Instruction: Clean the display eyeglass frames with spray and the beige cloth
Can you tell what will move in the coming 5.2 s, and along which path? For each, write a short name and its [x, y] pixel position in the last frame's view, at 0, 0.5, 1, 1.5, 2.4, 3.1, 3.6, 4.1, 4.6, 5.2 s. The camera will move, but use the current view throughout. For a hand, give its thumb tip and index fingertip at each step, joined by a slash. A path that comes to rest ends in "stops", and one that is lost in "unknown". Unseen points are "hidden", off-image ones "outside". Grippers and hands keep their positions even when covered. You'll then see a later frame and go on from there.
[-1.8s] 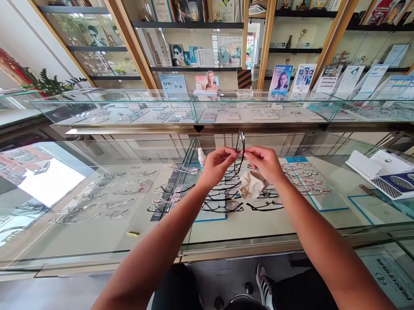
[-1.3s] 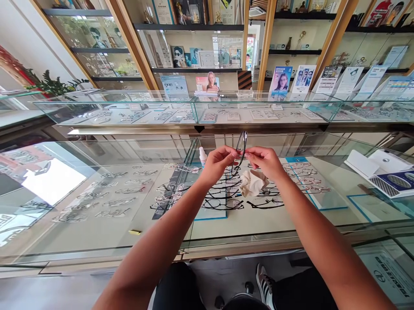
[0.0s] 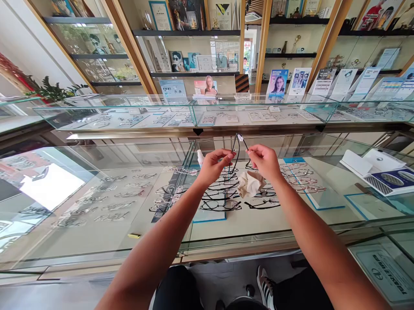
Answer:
black half-rim eyeglasses: [237, 153] [236, 152] [241, 155] [238, 155] [231, 152] [237, 154] [246, 149] [248, 145] [237, 154] [237, 150]
small white spray bottle: [201, 158] [201, 158] [201, 158] [201, 158] [201, 158] [201, 158] [207, 152] [214, 147] [219, 155] [219, 155]
left hand: [234, 155]/[234, 157] [232, 154]/[231, 157] [239, 159]/[238, 161] [239, 158]/[238, 160] [231, 153]/[230, 154] [239, 158]/[237, 158] [210, 159]/[202, 150] [219, 146]/[219, 139] [217, 141]/[223, 154] [219, 145]/[222, 156]
right hand: [244, 151]/[246, 154] [250, 148]/[254, 139] [243, 156]/[252, 135] [252, 156]/[252, 133] [240, 157]/[238, 149] [235, 163]/[232, 159] [242, 156]/[239, 149] [245, 151]/[239, 149] [235, 162]/[228, 162] [236, 158]/[231, 159]

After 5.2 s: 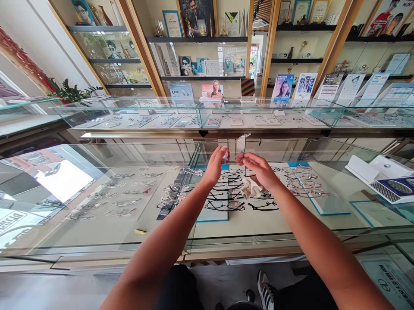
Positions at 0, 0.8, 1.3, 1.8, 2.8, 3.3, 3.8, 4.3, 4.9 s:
black half-rim eyeglasses: [242, 152] [252, 146] [253, 147] [253, 146] [261, 141] [261, 142] [245, 152] [243, 156] [240, 156]
small white spray bottle: [225, 155] [217, 156] [213, 156] [216, 158] [216, 154] stops
beige cleaning cloth: [254, 187] [254, 187] [254, 187] [254, 187] [254, 187] [245, 172] [232, 155] [235, 154] [240, 158]
right hand: [242, 159]/[236, 159] [251, 150]/[245, 149] [251, 150]/[245, 148] [252, 149]/[246, 148] [260, 143]/[254, 141] [260, 143]/[254, 142] [248, 156]/[240, 163] [242, 160]/[237, 168] [240, 162]/[235, 171]

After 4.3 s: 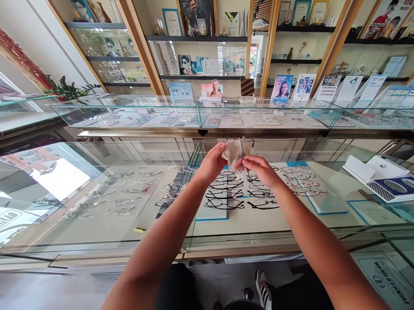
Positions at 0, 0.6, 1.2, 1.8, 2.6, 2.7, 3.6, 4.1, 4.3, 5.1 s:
left hand: [229, 143]/[226, 152] [237, 151]/[232, 150] [240, 154]/[235, 156] [243, 155]/[238, 158] [245, 156]/[238, 159] [244, 155]/[237, 160] [235, 147]/[236, 159] [244, 158]/[239, 155] [245, 159]/[238, 156] [236, 149]/[237, 158]

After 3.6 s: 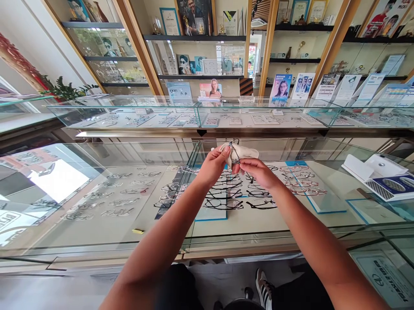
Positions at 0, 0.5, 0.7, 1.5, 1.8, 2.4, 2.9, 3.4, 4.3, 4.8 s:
black half-rim eyeglasses: [236, 158] [238, 158] [238, 158] [238, 158] [240, 157] [240, 157] [237, 159] [244, 153] [251, 146] [245, 149]
beige cleaning cloth: [239, 153] [240, 152] [240, 152] [241, 154] [240, 152] [240, 152] [237, 156] [238, 150] [247, 170] [246, 174]
left hand: [233, 147]/[234, 159] [242, 158]/[237, 155] [243, 159]/[237, 156] [234, 149]/[235, 158] [240, 159]/[239, 156] [243, 159]/[238, 155] [241, 152]/[234, 160] [229, 144]/[232, 154] [244, 159]/[250, 165] [245, 159]/[254, 161]
right hand: [239, 163]/[235, 174] [240, 161]/[238, 170] [240, 162]/[237, 171] [241, 162]/[240, 172] [242, 161]/[241, 170] [242, 161]/[241, 170] [238, 164]/[237, 174] [248, 154]/[245, 162] [255, 148]/[248, 154] [250, 152]/[243, 157]

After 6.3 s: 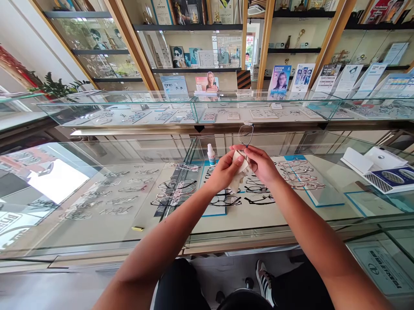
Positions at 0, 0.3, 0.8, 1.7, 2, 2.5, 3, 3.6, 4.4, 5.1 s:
black half-rim eyeglasses: [245, 146] [245, 145] [243, 145] [244, 145] [242, 146] [243, 146] [264, 136] [277, 131] [241, 149] [233, 83]
beige cleaning cloth: [239, 170] [245, 167] [238, 164] [245, 164] [238, 165] [243, 169] [239, 161] [259, 182] [256, 184] [256, 184]
left hand: [246, 156]/[246, 160] [251, 166]/[248, 163] [244, 154]/[241, 158] [252, 164]/[247, 161] [246, 155]/[242, 157] [243, 153]/[241, 164] [243, 153]/[235, 154] [254, 176]/[255, 163] [244, 159]/[233, 138] [223, 100]/[186, 75]
right hand: [243, 148]/[235, 148] [246, 146]/[237, 147] [243, 149]/[228, 147] [246, 146]/[236, 148] [242, 148]/[230, 149] [243, 148]/[235, 147] [265, 135]/[258, 133] [277, 130]/[269, 130] [245, 153]/[246, 166] [242, 109]/[271, 59]

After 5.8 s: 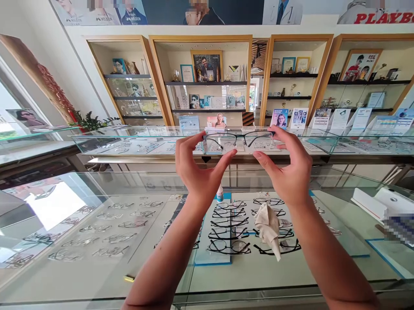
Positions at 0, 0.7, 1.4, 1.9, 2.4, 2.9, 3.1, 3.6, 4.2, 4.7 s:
black half-rim eyeglasses: [239, 139] [248, 133] stops
left hand: [233, 149]/[207, 135] [240, 146]/[215, 128] [240, 150]/[215, 129] [240, 149]/[216, 128] [238, 147]/[219, 128] [236, 146]/[219, 124] [236, 146]/[218, 123] [236, 146]/[218, 125] [242, 149]/[221, 131] [236, 145]/[217, 128]
right hand: [255, 153]/[266, 127] [264, 149]/[276, 119] [264, 151]/[272, 126] [265, 152]/[274, 124] [268, 151]/[274, 124] [271, 151]/[272, 123] [273, 151]/[272, 123] [272, 152]/[271, 122] [267, 150]/[274, 121] [270, 149]/[268, 126]

